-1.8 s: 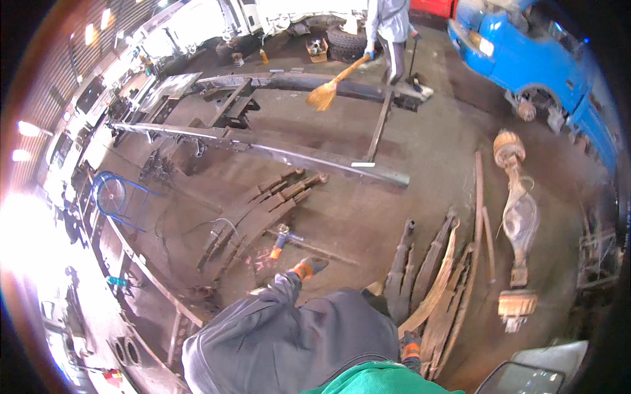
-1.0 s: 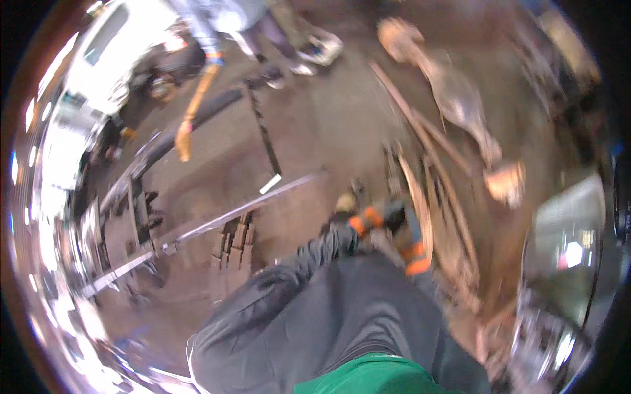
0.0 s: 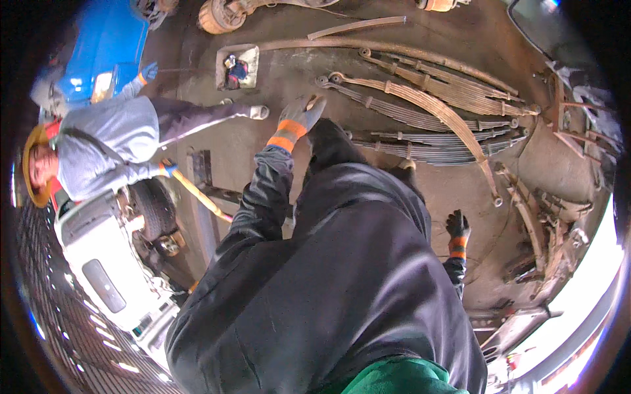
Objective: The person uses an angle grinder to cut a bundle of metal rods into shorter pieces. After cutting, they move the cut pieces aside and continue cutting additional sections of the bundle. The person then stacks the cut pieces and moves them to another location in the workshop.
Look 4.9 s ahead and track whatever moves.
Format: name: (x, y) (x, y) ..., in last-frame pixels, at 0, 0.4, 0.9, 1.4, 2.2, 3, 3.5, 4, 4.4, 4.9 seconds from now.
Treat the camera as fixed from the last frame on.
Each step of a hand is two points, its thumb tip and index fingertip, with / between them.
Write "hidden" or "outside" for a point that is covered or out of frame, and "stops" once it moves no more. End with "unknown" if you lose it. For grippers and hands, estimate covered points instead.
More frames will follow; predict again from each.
tan rusty leaf spring pack: (436, 107) (436, 107) (436, 107) (436, 107) (409, 119) (426, 122) (395, 133) (438, 135) stops
grey and orange work glove: (299, 118) (258, 86) (238, 77) (291, 79) (308, 88) (289, 110) (289, 139) (291, 140) (288, 22) (313, 68)
left hand: (323, 101)/(314, 100) (276, 70)/(278, 76) (255, 68)/(255, 78) (305, 74)/(304, 76) (323, 86)/(322, 90) (303, 106)/(302, 114) (304, 133)/(301, 138) (307, 142)/(303, 143) (312, 27)/(310, 23) (340, 75)/(346, 74)
right hand: (460, 212)/(456, 211) (398, 238)/(392, 238) (352, 170)/(350, 171) (331, 98)/(327, 100) (327, 86)/(329, 87) (316, 107)/(314, 114) (313, 134)/(316, 138) (299, 163)/(312, 174) (316, 173)/(318, 174) (284, 243)/(280, 242)

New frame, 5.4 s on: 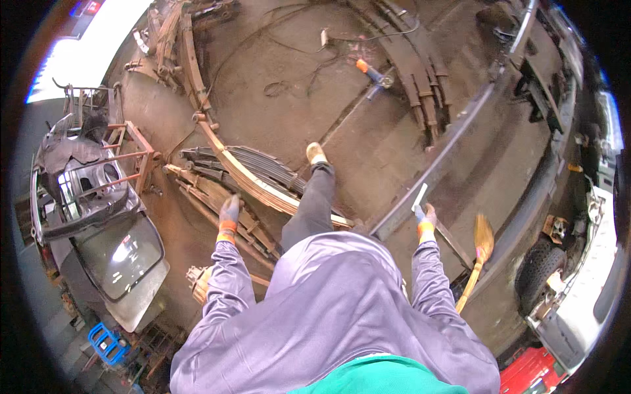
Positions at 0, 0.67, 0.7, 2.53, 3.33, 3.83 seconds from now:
grey and orange work glove: (230, 216) (250, 179) (253, 178) (261, 184) (241, 122) (180, 147)
left hand: (234, 201)/(240, 201) (250, 157)/(250, 162) (252, 157)/(252, 161) (237, 202)/(248, 206) (242, 149)/(244, 150) (166, 170)/(168, 174)
right hand: (414, 207)/(425, 205) (428, 146)/(433, 152) (428, 141)/(433, 146) (189, 117)/(186, 119) (220, 141)/(224, 151) (172, 188)/(180, 184)

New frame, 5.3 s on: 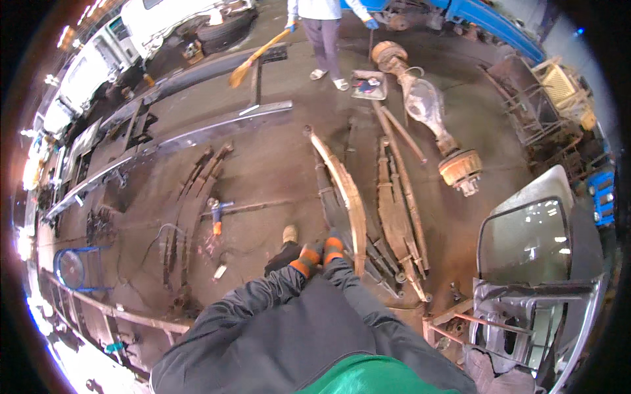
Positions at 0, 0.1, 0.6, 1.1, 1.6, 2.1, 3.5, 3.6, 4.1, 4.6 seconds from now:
grey and orange work glove: (310, 256) (310, 266) (302, 248) (294, 231) (275, 213) (312, 219) (397, 223) (394, 237) (390, 263) (380, 255)
left hand: (329, 248)/(331, 241) (329, 251)/(335, 249) (321, 232)/(330, 228) (299, 210)/(307, 209) (286, 197)/(289, 186) (325, 212)/(328, 202) (154, 254)/(108, 196) (164, 245)/(117, 190) (219, 187)/(230, 157) (231, 302)/(269, 305)
right hand: (333, 206)/(338, 215) (342, 217)/(341, 231) (346, 220)/(336, 225) (305, 203)/(299, 210) (305, 183)/(305, 189) (349, 189)/(342, 195) (434, 194)/(421, 196) (429, 212)/(417, 213) (425, 241)/(416, 247) (410, 231)/(400, 231)

